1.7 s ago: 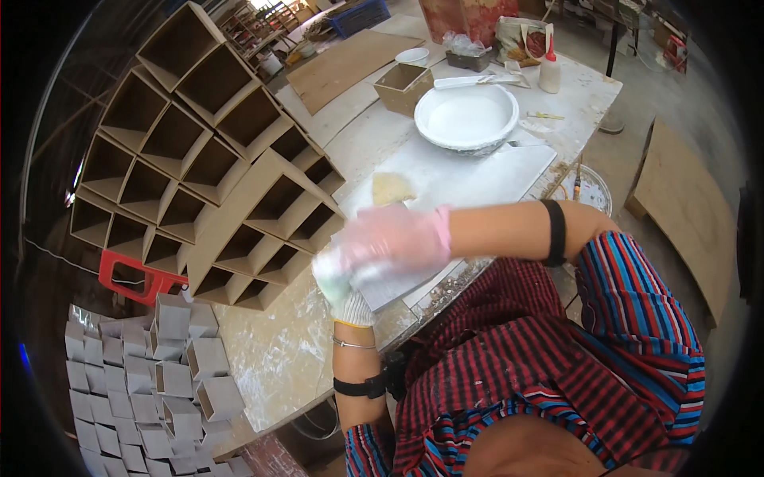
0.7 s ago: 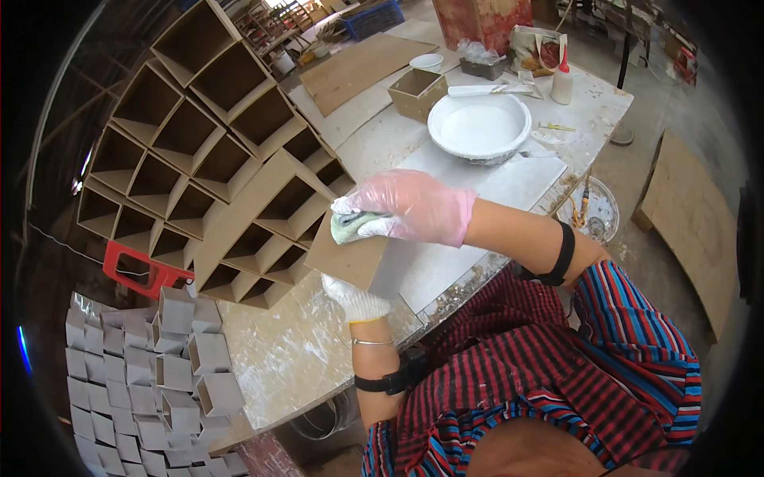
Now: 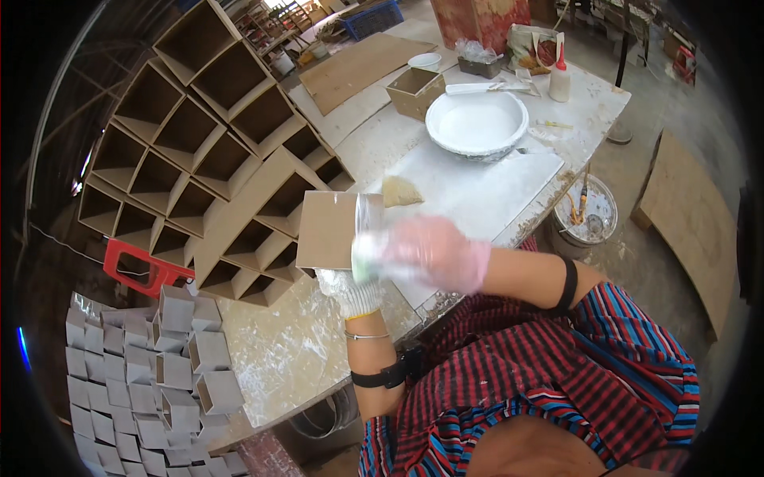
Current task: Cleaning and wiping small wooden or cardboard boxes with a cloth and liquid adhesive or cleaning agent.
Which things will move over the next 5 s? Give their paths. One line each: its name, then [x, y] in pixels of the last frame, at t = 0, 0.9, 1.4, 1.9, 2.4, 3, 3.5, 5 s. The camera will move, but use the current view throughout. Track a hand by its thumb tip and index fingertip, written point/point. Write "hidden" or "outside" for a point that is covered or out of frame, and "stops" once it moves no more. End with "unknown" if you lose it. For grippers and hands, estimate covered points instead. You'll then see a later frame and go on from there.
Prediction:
small wooden box with white coating: [341, 231] [344, 238] [366, 252] [372, 252] [369, 249] [377, 263] [375, 257] [381, 260]
rolled light green cloth: [372, 259] [379, 194] [342, 186] [339, 202] [349, 271] [333, 285] [363, 249] [373, 185]
left hand: [318, 251]/[331, 225] [304, 254]/[326, 222] [361, 245]/[353, 227] [342, 247]/[350, 228] [343, 237]/[348, 223] [354, 274]/[362, 244] [346, 238]/[367, 220] [337, 259]/[355, 234]
right hand: [385, 268]/[365, 258] [393, 211]/[372, 189] [358, 205]/[336, 184] [350, 219]/[332, 208] [371, 275]/[345, 272] [357, 286]/[336, 285] [387, 264]/[364, 253] [382, 206]/[362, 183]

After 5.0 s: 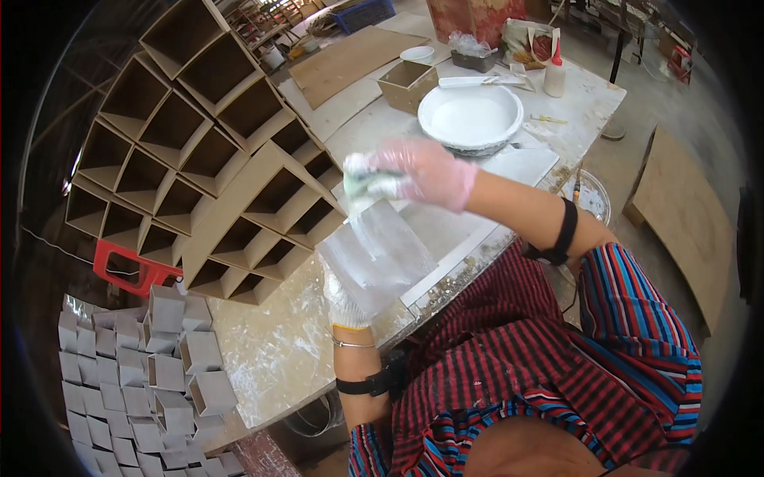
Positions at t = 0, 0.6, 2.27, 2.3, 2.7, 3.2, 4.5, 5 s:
small wooden box with white coating: [375, 256] [384, 261] [378, 256] [378, 255] [371, 243] [360, 230] [332, 231] [336, 233]
rolled light green cloth: [368, 180] [325, 206] [358, 163] [361, 166] [362, 172] [358, 272] [373, 284] [380, 205]
left hand: [330, 255]/[349, 229] [369, 243]/[363, 224] [314, 264]/[330, 248] [320, 263]/[333, 246] [329, 246]/[342, 228] [325, 234]/[336, 217] [321, 236]/[327, 214] [337, 240]/[336, 218]
right hand: [377, 201]/[356, 177] [336, 231]/[317, 217] [342, 155]/[337, 139] [346, 155]/[339, 141] [352, 159]/[340, 148] [384, 282]/[358, 277] [382, 288]/[360, 274] [380, 229]/[369, 204]

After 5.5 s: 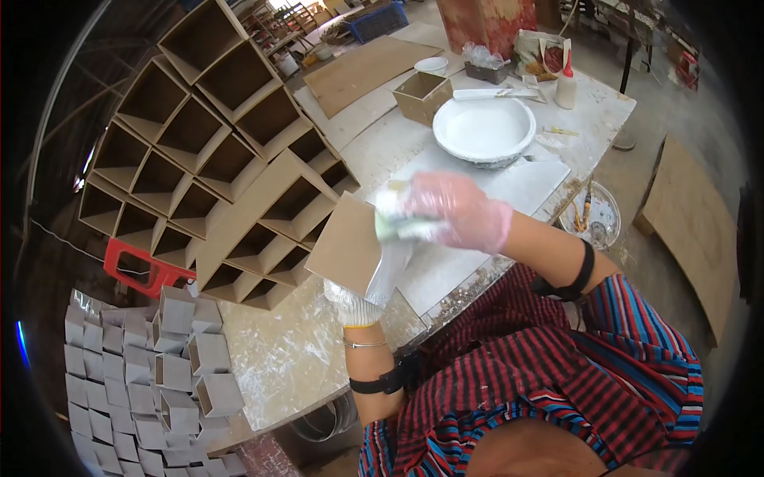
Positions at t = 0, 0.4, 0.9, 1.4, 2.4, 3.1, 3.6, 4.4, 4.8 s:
small wooden box with white coating: [358, 248] [372, 249] [379, 248] [387, 259] [384, 263] [375, 257] [377, 257] [360, 261] [356, 260]
rolled light green cloth: [399, 217] [357, 190] [364, 275] [330, 227] [356, 275] [364, 226] [336, 252] [401, 285] [419, 298]
left hand: [395, 239]/[369, 217] [382, 242]/[368, 222] [392, 251]/[376, 234] [383, 250]/[372, 228] [405, 259]/[387, 241] [382, 251]/[362, 225] [354, 231]/[358, 209] [359, 253]/[351, 231] [340, 253]/[341, 233]
right hand: [412, 238]/[392, 218] [366, 210]/[348, 189] [370, 274]/[352, 263] [345, 260]/[323, 249] [374, 282]/[357, 278] [377, 256]/[363, 246] [361, 269]/[337, 257] [416, 286]/[392, 276] [433, 307]/[406, 296]

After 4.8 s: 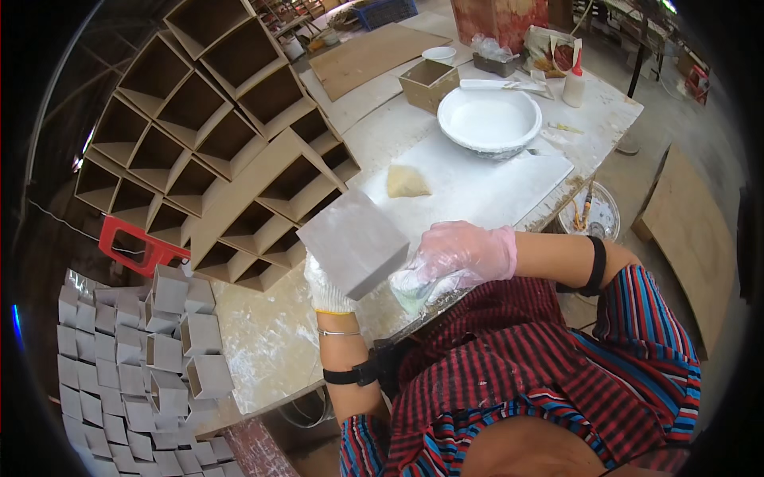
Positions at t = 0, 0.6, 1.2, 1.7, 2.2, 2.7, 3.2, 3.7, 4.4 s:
small wooden box with white coating: [353, 243] [389, 255] [397, 249] [355, 240] [347, 241] [355, 243] [360, 223] [367, 212] [369, 225]
rolled light green cloth: [417, 284] [372, 156] [390, 153] [383, 186] [485, 112] [487, 125] [499, 106] [415, 223] [412, 210]
left hand: [338, 236]/[340, 216] [349, 255]/[367, 234] [372, 253]/[369, 233] [390, 233]/[364, 207] [360, 237]/[342, 214] [360, 245]/[353, 223] [326, 233]/[345, 205] [349, 215]/[355, 196] [335, 232]/[354, 203]
right hand: [430, 294]/[403, 280] [378, 181]/[359, 152] [380, 146]/[372, 136] [383, 189]/[369, 163] [489, 119]/[483, 103] [496, 134]/[487, 121] [489, 98]/[488, 95] [425, 231]/[411, 201] [423, 218]/[406, 199]

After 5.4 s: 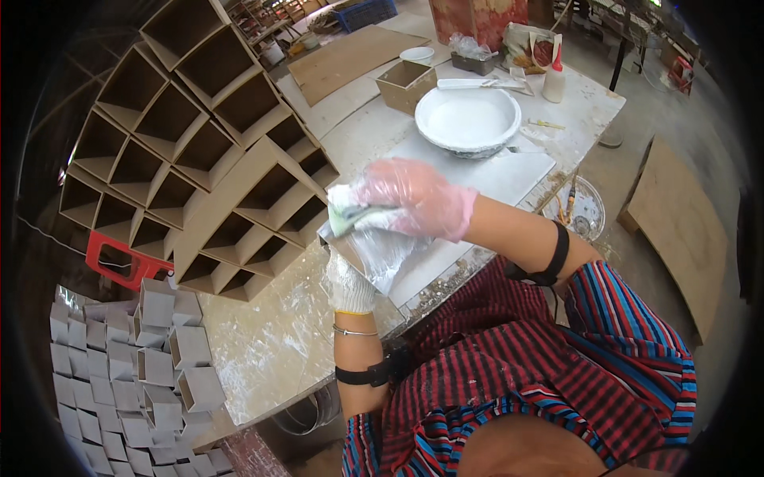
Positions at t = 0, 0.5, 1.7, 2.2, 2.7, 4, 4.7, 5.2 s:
small wooden box with white coating: [375, 244] [383, 247] [356, 242] [352, 246] [382, 257] [375, 256] [375, 263] [365, 238]
rolled light green cloth: [352, 211] [341, 204] [381, 255] [404, 268] [362, 165] [339, 283] [350, 260] [370, 163]
left hand: [380, 231]/[375, 219] [372, 232]/[369, 211] [353, 234]/[354, 210] [358, 244]/[349, 226] [369, 261]/[364, 237] [334, 260]/[348, 243] [370, 263]/[365, 243] [359, 255]/[354, 240]
right hand: [372, 242]/[353, 227] [362, 222]/[338, 196] [399, 266]/[377, 253] [418, 274]/[395, 263] [368, 185]/[352, 161] [358, 286]/[326, 278] [372, 269]/[350, 256] [366, 147]/[354, 144]

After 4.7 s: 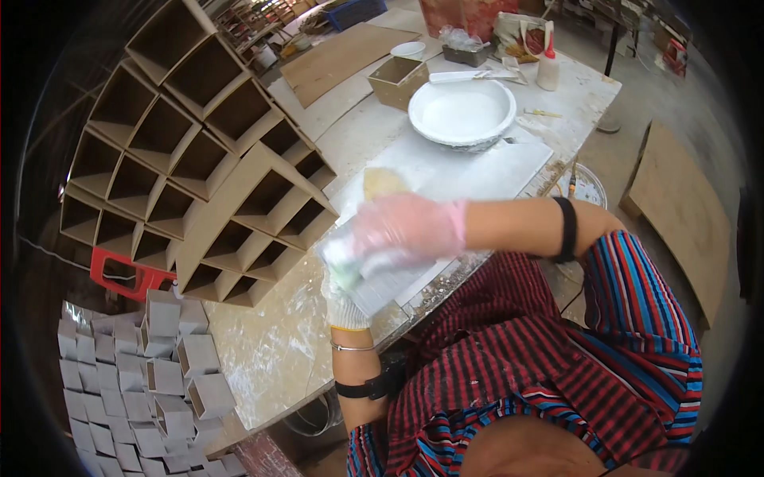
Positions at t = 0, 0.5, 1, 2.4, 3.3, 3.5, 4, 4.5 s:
small wooden box with white coating: [374, 262] [361, 238] [369, 244] [372, 251] [345, 238] [332, 247] [312, 255] [307, 266]
rolled light green cloth: [346, 261] [362, 162] [383, 162] [361, 152] [373, 314] [417, 203] [421, 211] [425, 206]
left hand: [368, 262]/[362, 243] [356, 255]/[351, 240] [324, 253]/[341, 227] [315, 262]/[327, 238] [290, 245]/[308, 222] [285, 263]/[299, 233] [281, 269]/[289, 235] [304, 286]/[299, 264]
right hand: [368, 270]/[346, 258] [356, 147]/[345, 144] [386, 137]/[369, 127] [355, 136]/[346, 128] [390, 327]/[351, 311] [423, 202]/[409, 170] stops

